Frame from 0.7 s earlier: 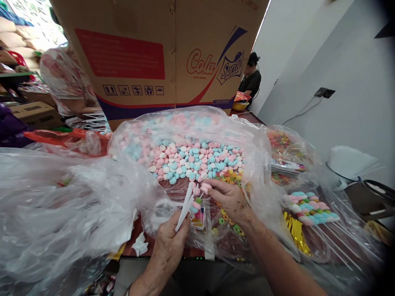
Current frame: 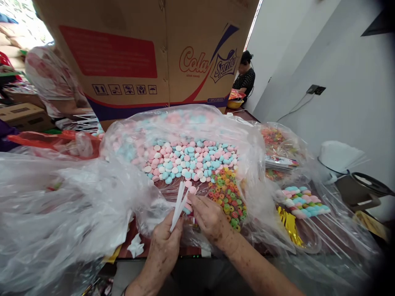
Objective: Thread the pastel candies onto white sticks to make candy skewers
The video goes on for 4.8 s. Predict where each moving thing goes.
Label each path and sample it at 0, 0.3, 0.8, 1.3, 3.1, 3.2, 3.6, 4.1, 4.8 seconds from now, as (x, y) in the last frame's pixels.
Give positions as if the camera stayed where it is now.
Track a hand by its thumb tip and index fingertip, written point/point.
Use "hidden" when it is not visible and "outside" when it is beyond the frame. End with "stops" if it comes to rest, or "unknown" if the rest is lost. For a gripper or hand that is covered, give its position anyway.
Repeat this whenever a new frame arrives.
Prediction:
pastel candy skewer: (188, 207) (189, 206) (190, 205) (195, 207) hidden hidden (190, 202) (190, 199) (185, 201)
pale pink and white candy: hidden hidden hidden hidden hidden hidden (200, 181) (197, 185) (189, 190)
left hand: (182, 218)/(186, 212) (183, 218)/(183, 227) (183, 217)/(183, 230) (186, 219)/(192, 218) unknown
right hand: (196, 206)/(183, 193) (211, 189)/(206, 185) (213, 192)/(208, 192) (207, 191)/(202, 185) (194, 192)/(188, 191) (194, 192)/(188, 191) (201, 180)/(204, 177) (200, 186)/(195, 178) (194, 199)/(186, 183)

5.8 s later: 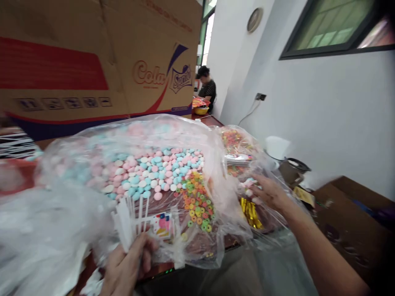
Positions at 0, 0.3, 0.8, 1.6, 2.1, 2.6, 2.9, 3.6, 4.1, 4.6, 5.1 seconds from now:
bunch of white sticks: (128, 224) (127, 226) (132, 225) (131, 225) (131, 226) (132, 226) (132, 227) (146, 221) (146, 222) (143, 224) (139, 224)
pastel candy skewer: hidden hidden (149, 213) (148, 216) (149, 212) (150, 212) (149, 214) (159, 214) (158, 212) (153, 210) (155, 213)
pale pink and white candy: hidden hidden hidden hidden hidden (161, 200) (160, 198) (164, 192) (164, 192) (156, 201) (155, 213)
left hand: (150, 231)/(155, 248) (146, 229)/(150, 246) (146, 231)/(149, 240) (146, 231)/(148, 244) (146, 230)/(148, 244) (146, 231)/(148, 249) (145, 233)/(147, 250) (151, 233)/(154, 243) (152, 233)/(152, 250) (148, 234)/(154, 229) (147, 234)/(145, 253)
right hand: (252, 185)/(246, 178) (197, 176)/(191, 175) (176, 194)/(174, 197) (165, 189)/(160, 187) (159, 199)/(151, 200) (166, 191)/(162, 190) (165, 200)/(160, 202) (164, 191)/(168, 188) (164, 191)/(164, 186) (160, 201)/(151, 197) (183, 192)/(178, 192)

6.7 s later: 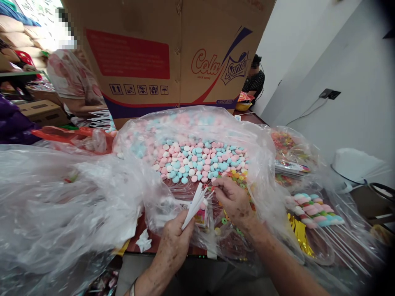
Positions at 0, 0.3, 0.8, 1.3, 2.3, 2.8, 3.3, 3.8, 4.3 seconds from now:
bunch of white sticks: (193, 207) (194, 208) (192, 207) (193, 208) (180, 205) (181, 204) (180, 204) (181, 205) (185, 203)
pastel candy skewer: (203, 204) (203, 204) (202, 203) (203, 204) (195, 200) stops
pale pink and white candy: (203, 204) (203, 204) (202, 203) (203, 204) (194, 202) (195, 201) stops
orange ring candy: (214, 187) (215, 190) (209, 194) (208, 193) (198, 194) (199, 195) stops
left hand: (194, 218)/(199, 219) (194, 218)/(198, 223) (194, 217)/(198, 223) (194, 218)/(198, 222) (188, 216)/(189, 226) (189, 216)/(189, 228) (189, 216)/(190, 227) (189, 216)/(190, 226) (191, 216)/(188, 232)
right hand: (217, 188)/(212, 187) (221, 190)/(215, 190) (218, 194)/(210, 192) (216, 193)/(209, 190) (216, 178)/(210, 177) (205, 179)/(202, 176) (203, 185)/(198, 184) (201, 189)/(197, 189) (211, 177)/(209, 173)

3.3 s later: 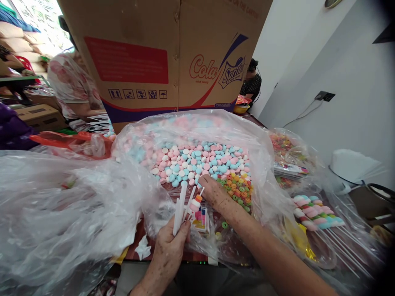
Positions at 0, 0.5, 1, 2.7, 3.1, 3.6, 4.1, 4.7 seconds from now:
orange ring candy: (199, 198) (199, 199) (201, 199) hidden (194, 202) (193, 202) (197, 203) (201, 207)
blue and pink candy: hidden hidden (209, 183) (196, 202) (196, 197) (196, 196) (199, 198) (204, 201)
right hand: (203, 188)/(198, 187) (201, 193)/(197, 193) (210, 181)/(208, 177) (197, 206)/(185, 198) (219, 187)/(215, 187) (213, 189)/(212, 191) (212, 191)/(206, 189) (210, 197)/(204, 192)

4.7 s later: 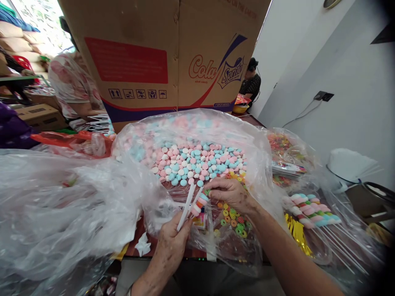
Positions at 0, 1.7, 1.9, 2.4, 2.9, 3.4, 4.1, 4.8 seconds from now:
bunch of white sticks: (186, 209) hidden (172, 206) (179, 207) (182, 207) (181, 208) (178, 207) (175, 208)
pastel candy skewer: (199, 204) hidden (189, 200) (193, 202) (197, 199) (194, 200) (192, 203) (196, 200)
pale pink and white candy: (196, 210) hidden (186, 207) (190, 208) stops
orange ring candy: (199, 205) hidden (189, 201) (193, 202) (195, 202) (192, 204) (191, 204) (195, 204)
blue and pink candy: (202, 199) hidden (191, 195) (196, 196) (198, 197) (196, 198) (193, 199) (197, 199)
green ring candy: (207, 193) hidden (194, 188) (199, 190) (201, 190) (197, 194) hidden hidden
blue and pink candy: hidden (200, 182) (201, 181) (205, 180) (205, 184) (199, 189) (196, 194) (200, 188)
right hand: (208, 195)/(203, 191) (203, 182)/(198, 180) (202, 185)/(197, 184) (205, 180)/(205, 179) (205, 183)/(203, 178) (204, 191)/(194, 182) (202, 196)/(191, 187) (198, 202)/(199, 178)

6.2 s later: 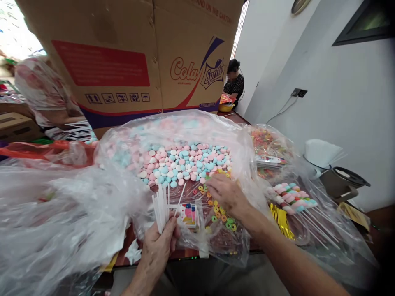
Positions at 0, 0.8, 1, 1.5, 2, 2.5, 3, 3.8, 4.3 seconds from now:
bunch of white sticks: (162, 209) (171, 208) (169, 206) (171, 210) (167, 209) (161, 208) stops
left hand: (179, 216)/(177, 217) (176, 219)/(179, 230) (174, 219)/(177, 227) (174, 220)/(180, 222) (174, 215)/(177, 225) (176, 215)/(176, 228) (177, 213)/(175, 231) (175, 213)/(176, 222) (176, 214)/(175, 219)
right hand: (209, 186)/(206, 191) (197, 190)/(196, 193) (178, 174)/(178, 172) (34, 179)/(3, 183) (194, 165)/(191, 166) (213, 209)/(209, 213) (196, 184)/(192, 186) (196, 190)/(190, 187) (197, 188)/(194, 190)

